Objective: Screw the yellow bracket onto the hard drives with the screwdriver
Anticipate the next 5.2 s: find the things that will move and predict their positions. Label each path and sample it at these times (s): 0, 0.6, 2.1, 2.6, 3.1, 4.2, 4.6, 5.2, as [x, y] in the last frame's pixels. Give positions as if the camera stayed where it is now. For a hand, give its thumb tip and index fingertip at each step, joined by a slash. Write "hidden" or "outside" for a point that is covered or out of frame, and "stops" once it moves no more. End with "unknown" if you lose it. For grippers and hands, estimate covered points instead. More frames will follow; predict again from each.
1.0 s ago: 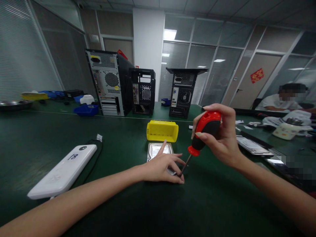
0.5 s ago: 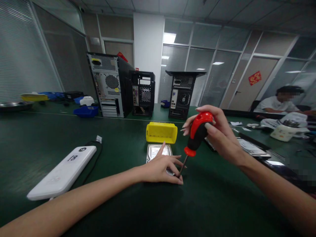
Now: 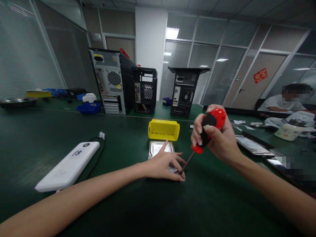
red and black screwdriver: [203, 138] [202, 138] [190, 135] [192, 132] [192, 134] [201, 137] [192, 134] [191, 134]
left hand: [184, 182]/[186, 181] [184, 183]/[186, 177] [184, 182]/[186, 161] [185, 180]/[184, 177] [184, 180]/[185, 177] [184, 185]/[188, 180] stops
right hand: [204, 127]/[209, 112] [204, 123]/[208, 113] [193, 113]/[187, 111] [202, 108]/[191, 113] [203, 106]/[186, 107] [204, 114]/[197, 112] [195, 115]/[188, 112] [197, 111]/[185, 111]

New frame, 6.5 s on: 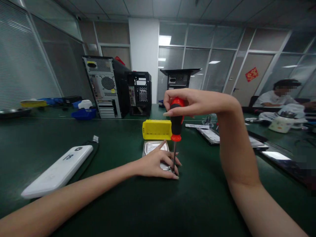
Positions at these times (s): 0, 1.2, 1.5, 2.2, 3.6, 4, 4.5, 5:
red and black screwdriver: [176, 128] [182, 126] [183, 125] [180, 125] [180, 127] [181, 128] [180, 128] [183, 129]
left hand: [177, 180]/[181, 176] [175, 175]/[176, 175] [175, 174]/[176, 175] [174, 173]/[177, 176] [173, 175]/[178, 175] stops
right hand: [169, 116]/[169, 112] [181, 113]/[174, 107] [181, 113]/[174, 107] [179, 114]/[173, 110] [180, 118]/[175, 115] [181, 118]/[176, 114] [180, 119]/[174, 116] [181, 119]/[177, 116]

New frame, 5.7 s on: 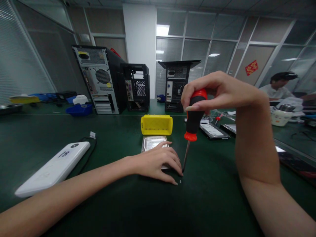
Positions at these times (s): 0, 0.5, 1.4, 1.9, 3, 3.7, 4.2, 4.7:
red and black screwdriver: [193, 125] [208, 112] [201, 114] [197, 115] [199, 105] [187, 121] stops
small metal screw: [180, 182] hidden hidden hidden [172, 150] hidden hidden hidden
left hand: [175, 182]/[184, 177] [180, 183]/[179, 183] [175, 181]/[183, 184] [177, 180]/[180, 175] [171, 152]/[174, 148] [175, 172]/[174, 167] stops
right hand: [191, 111]/[186, 109] [210, 95]/[204, 94] [203, 98]/[198, 97] [198, 101]/[193, 101] [205, 84]/[202, 83] [189, 110]/[183, 106] [188, 112]/[181, 108] [188, 113]/[181, 110]

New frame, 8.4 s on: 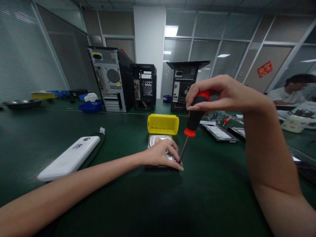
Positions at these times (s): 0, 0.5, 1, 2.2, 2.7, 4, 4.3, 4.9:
red and black screwdriver: [193, 122] [193, 123] [195, 123] [191, 122] [188, 122] stops
left hand: [183, 171]/[183, 166] [181, 171]/[183, 166] [181, 171]/[182, 167] [183, 171]/[182, 167] [182, 171]/[182, 167] [189, 173]/[190, 147] [187, 171]/[187, 151] [186, 171]/[186, 159]
right hand: [194, 112]/[189, 109] [196, 114]/[188, 110] [195, 113]/[189, 110] [194, 111]/[181, 101] [192, 110]/[177, 102] [190, 101]/[180, 106] [189, 104]/[176, 103] [188, 106]/[177, 105]

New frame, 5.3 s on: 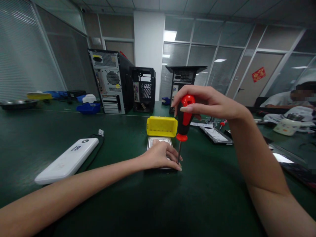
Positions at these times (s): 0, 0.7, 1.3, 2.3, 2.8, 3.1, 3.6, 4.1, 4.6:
red and black screwdriver: [183, 126] [185, 121] [183, 122] [185, 122] [185, 123] [187, 124] [190, 128] [186, 126] [184, 126]
left hand: [184, 172]/[181, 166] [179, 172]/[179, 166] [181, 169]/[179, 166] [181, 169]/[179, 166] [181, 169]/[178, 165] [181, 170]/[180, 167] [188, 163]/[186, 156] [187, 160]/[186, 158] [186, 161]/[187, 158]
right hand: [186, 112]/[174, 107] [188, 105]/[177, 102] [187, 107]/[175, 104] [189, 107]/[177, 104] [188, 110]/[177, 105] [185, 116]/[183, 109] [176, 113]/[189, 113] [187, 110]/[178, 108] [183, 113]/[177, 111]

